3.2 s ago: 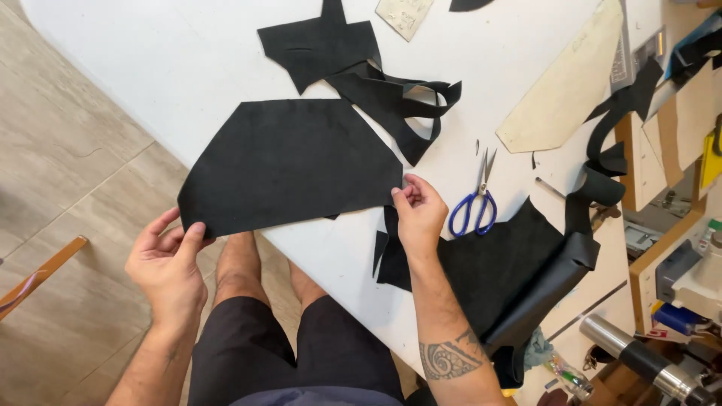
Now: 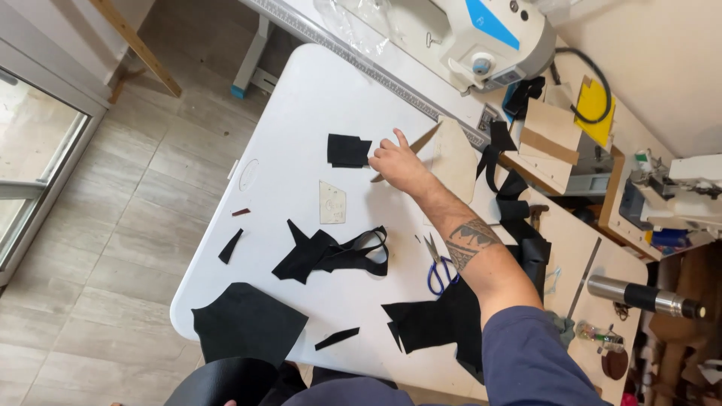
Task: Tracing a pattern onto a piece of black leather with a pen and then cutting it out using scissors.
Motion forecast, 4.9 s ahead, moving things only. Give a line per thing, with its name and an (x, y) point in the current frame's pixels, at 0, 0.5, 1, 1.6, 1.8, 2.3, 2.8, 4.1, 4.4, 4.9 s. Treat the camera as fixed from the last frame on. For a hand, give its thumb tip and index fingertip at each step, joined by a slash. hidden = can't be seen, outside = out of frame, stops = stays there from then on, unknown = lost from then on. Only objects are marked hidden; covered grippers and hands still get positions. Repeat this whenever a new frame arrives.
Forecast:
small black leather pieces: (347, 151) (327, 171) outside outside outside outside outside outside hidden hidden
brown half-round cardboard pattern: (415, 144) (393, 167) stops
right hand: (381, 164)/(378, 168) (321, 183)/(333, 172) outside outside outside outside outside outside outside outside

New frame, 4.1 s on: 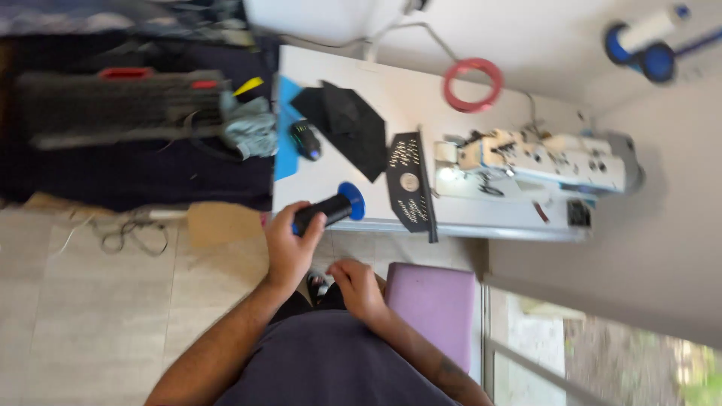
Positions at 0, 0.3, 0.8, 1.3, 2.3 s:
black thread spool with blue base: (329, 210) (302, 360) outside outside outside
left hand: (322, 213)/(309, 203) (278, 365)/(275, 352) outside outside outside
right hand: (328, 266)/(324, 273) (298, 311)/(302, 311) outside outside outside

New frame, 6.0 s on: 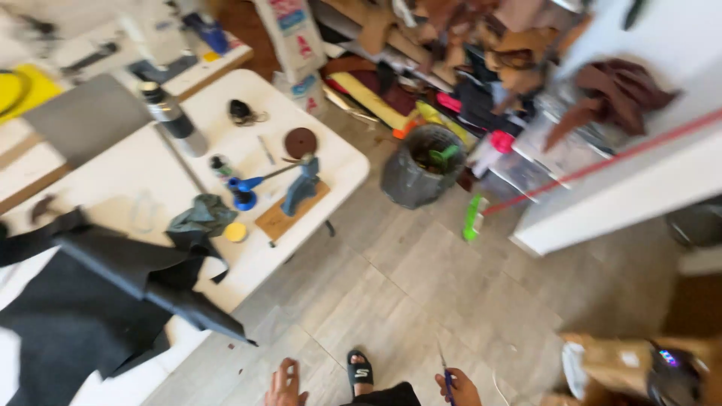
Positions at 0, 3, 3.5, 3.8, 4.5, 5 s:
blue-handled scissors: (447, 376) (718, 311) outside outside outside outside
left hand: (302, 394)/(296, 364) (668, 298)/(648, 299) outside outside outside outside
right hand: (432, 374)/(440, 373) (707, 300)/(717, 299) outside outside outside outside

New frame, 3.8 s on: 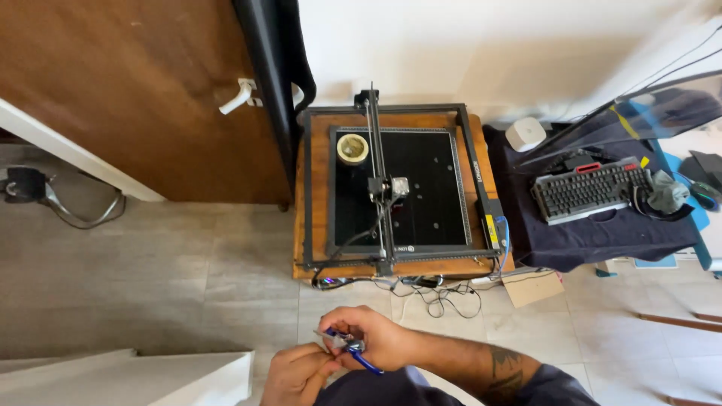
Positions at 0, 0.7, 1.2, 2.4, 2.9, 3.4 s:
blue-handled scissors: (352, 347) (312, 195) (337, 182) (404, 197) (410, 234) (432, 257)
long roll of black fabric: (274, 79) (274, 79) (274, 79) outside hidden hidden
left hand: (337, 361)/(339, 365) (277, 182)/(279, 192) (316, 170)/(308, 178) outside unknown
right hand: (333, 361)/(323, 333) (289, 194)/(300, 165) (312, 175)/(330, 151) (385, 188)/(395, 176) (394, 224)/(404, 217) (415, 247)/(424, 239)

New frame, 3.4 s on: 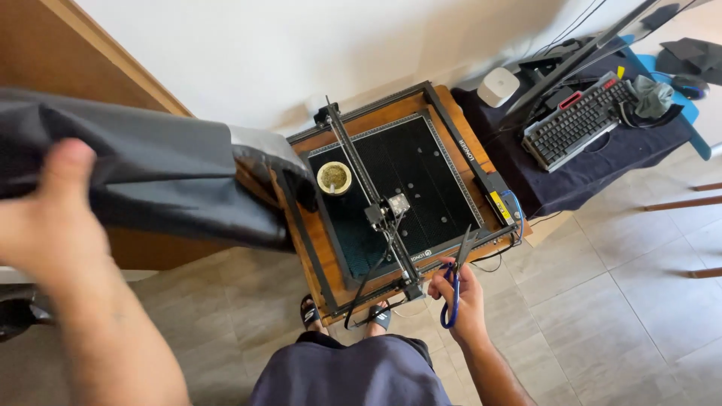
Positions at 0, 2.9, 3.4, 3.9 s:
blue-handled scissors: (455, 279) outside outside outside
right hand: (435, 277)/(440, 263) outside outside outside

